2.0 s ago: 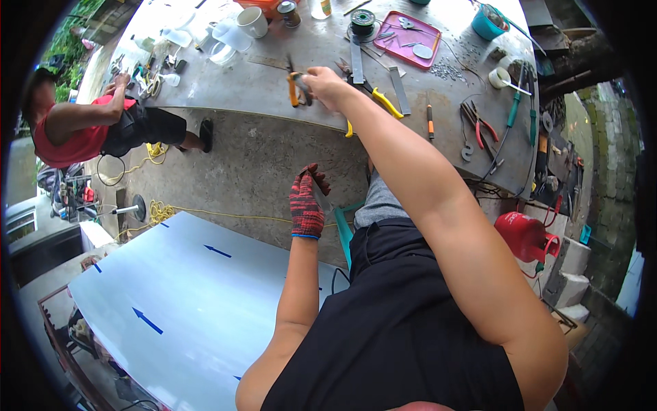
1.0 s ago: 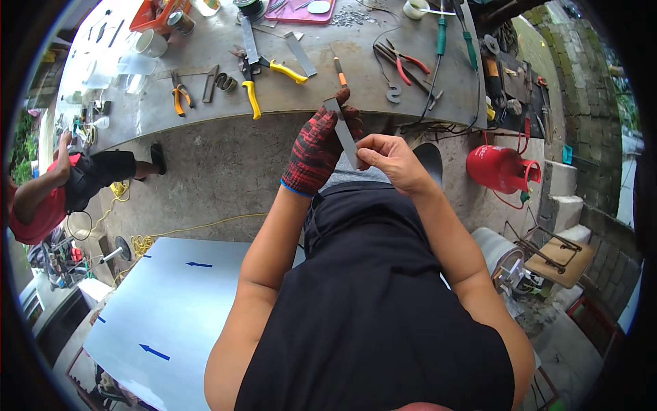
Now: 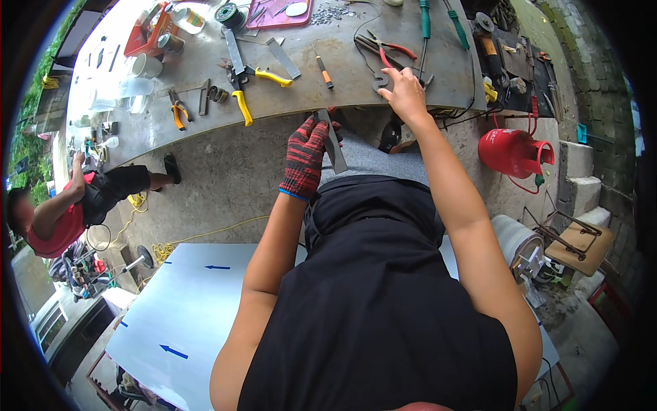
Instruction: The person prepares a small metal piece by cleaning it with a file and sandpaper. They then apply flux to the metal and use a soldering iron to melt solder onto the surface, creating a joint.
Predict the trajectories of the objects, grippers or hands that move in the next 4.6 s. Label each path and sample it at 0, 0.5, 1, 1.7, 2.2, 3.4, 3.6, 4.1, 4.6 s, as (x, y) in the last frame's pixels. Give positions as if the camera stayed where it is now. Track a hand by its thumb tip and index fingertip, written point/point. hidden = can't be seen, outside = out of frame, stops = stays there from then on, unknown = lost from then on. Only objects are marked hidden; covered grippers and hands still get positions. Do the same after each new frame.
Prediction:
thin metal strip with bent end: (332, 141) (333, 137) (360, 99) (361, 101) (353, 102) (375, 106) (378, 105) (374, 100) (373, 98)
flat S-shaped metal piece: (381, 81) (384, 87) (372, 96) (369, 99) (362, 98) (337, 99) (334, 97) (348, 91) (354, 90)
left hand: (323, 122)/(330, 113) (328, 119)/(332, 107) (360, 109)/(356, 87) (367, 115)/(354, 84) (357, 110)/(343, 80) (330, 108)/(327, 93) (339, 99)/(336, 88) (343, 102)/(344, 89) (355, 100)/(351, 87)
right hand: (383, 90)/(387, 71) (383, 83)/(389, 71) (373, 101)/(377, 100) (372, 107)/(374, 101) (366, 124)/(371, 98) (384, 124)/(378, 111) (386, 120)/(382, 109) (382, 109)/(383, 101) (379, 111)/(381, 105)

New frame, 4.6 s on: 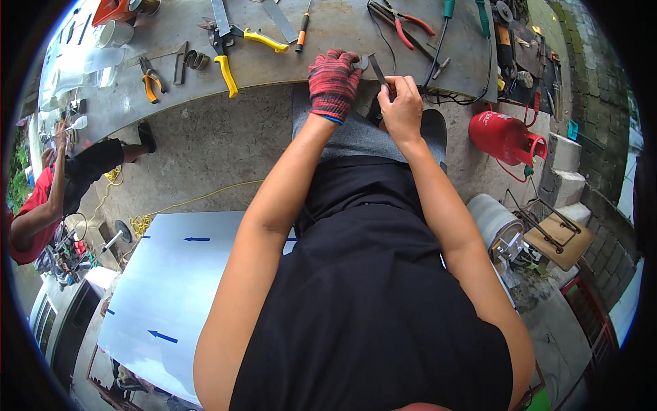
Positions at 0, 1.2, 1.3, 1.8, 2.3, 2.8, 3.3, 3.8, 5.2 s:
left hand: (357, 72)/(354, 57) (354, 79)/(354, 60) (354, 79)/(354, 60) (344, 77)/(358, 68) (352, 85)/(364, 70) (349, 79)/(366, 64) (353, 86)/(374, 67) stops
right hand: (385, 87)/(387, 82) (381, 87)/(383, 79) (383, 85)/(383, 76) (390, 85)/(389, 77) (382, 95)/(384, 86) (382, 93)/(383, 84) (380, 95)/(381, 84) (378, 88)/(377, 70) (380, 90)/(376, 67)

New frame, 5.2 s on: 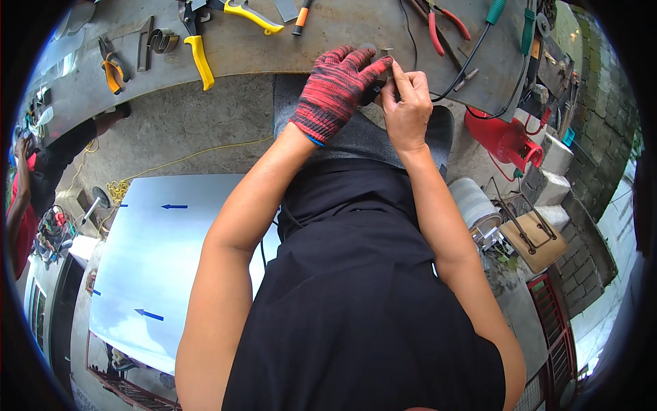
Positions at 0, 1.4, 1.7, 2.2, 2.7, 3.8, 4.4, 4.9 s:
thin metal strip with bent end: (390, 70) (334, 66) (333, 88) (344, 95) (332, 97) (313, 93) (311, 100) (301, 93)
red-handled needle-nose pliers: (437, 15) (437, 15) (437, 15) (433, 9) (432, 10) (360, 27) (353, 18) (397, 92)
left hand: (363, 81)/(385, 60) (339, 69)/(351, 62) (334, 79)/(348, 72) (349, 92)/(362, 82) (336, 95)/(347, 85) (315, 86)/(329, 75) (311, 96)/(327, 89) (302, 88)/(322, 80)
right hand: (389, 86)/(391, 61) (424, 63)/(428, 59) (445, 52)/(454, 45) (419, 26)/(442, 6) (417, 23)/(438, 0) (448, 42)/(457, 36) (345, 34)/(366, 6) (410, 88)/(395, 70)

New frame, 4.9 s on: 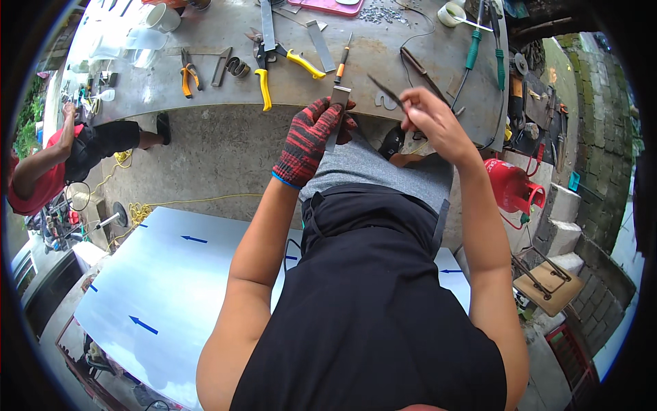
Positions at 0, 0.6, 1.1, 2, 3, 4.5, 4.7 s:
thin metal strip with bent end: (337, 113) (372, 128) (380, 134) (379, 145) (374, 152) (334, 120) (356, 121)
red-handled needle-nose pliers: (395, 99) (410, 129) (414, 136) (414, 135) (408, 135) (362, 71) (362, 71)
left hand: (338, 107)/(350, 107) (376, 126)/(385, 125) (382, 129)/(394, 133) (380, 121)/(392, 133) (375, 124)/(389, 140) (330, 122)/(348, 132) (352, 127)/(367, 136)
right hand: (408, 111)/(398, 102) (421, 144)/(419, 131) (423, 147)/(420, 137) (425, 149)/(422, 135) (420, 150)/(421, 131) (365, 74)/(376, 56) (381, 115)/(382, 100)

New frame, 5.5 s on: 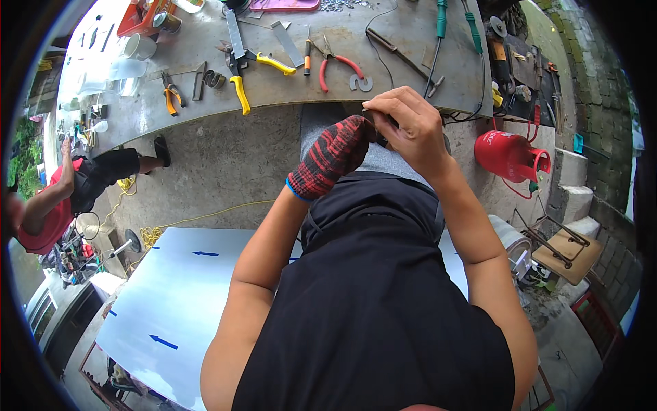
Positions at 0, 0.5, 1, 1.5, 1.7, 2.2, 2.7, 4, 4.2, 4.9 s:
thin metal strip with bent end: (368, 116) (373, 118) (375, 118) (390, 103) (404, 99) (391, 95) (383, 93) (375, 95) stops
left hand: (369, 142)/(377, 129) (373, 141)/(380, 129) (376, 134)/(377, 132) (383, 103)/(395, 100) (353, 83)/(365, 66) (334, 76)/(344, 70) (359, 101)/(364, 86) (362, 110)/(375, 89) stops
right hand: (374, 114)/(373, 104) (382, 116)/(381, 109) (382, 113)/(385, 101) (391, 119)/(398, 120) (404, 112)/(410, 114) (392, 106)/(399, 109) (382, 103)/(391, 105) (370, 104)/(379, 110) stops

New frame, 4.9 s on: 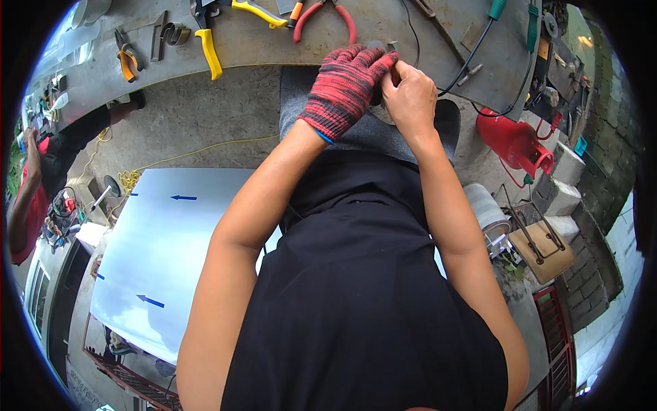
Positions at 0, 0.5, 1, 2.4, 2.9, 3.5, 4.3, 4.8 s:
left hand: (371, 81)/(396, 54) (373, 80)/(395, 54) (366, 82)/(396, 54) (397, 74)/(383, 50) (385, 71)/(384, 48) (383, 68)/(382, 57) stops
right hand: (381, 68)/(393, 79) (383, 69)/(395, 78) (410, 45)/(403, 32) (411, 54)/(410, 48) stops

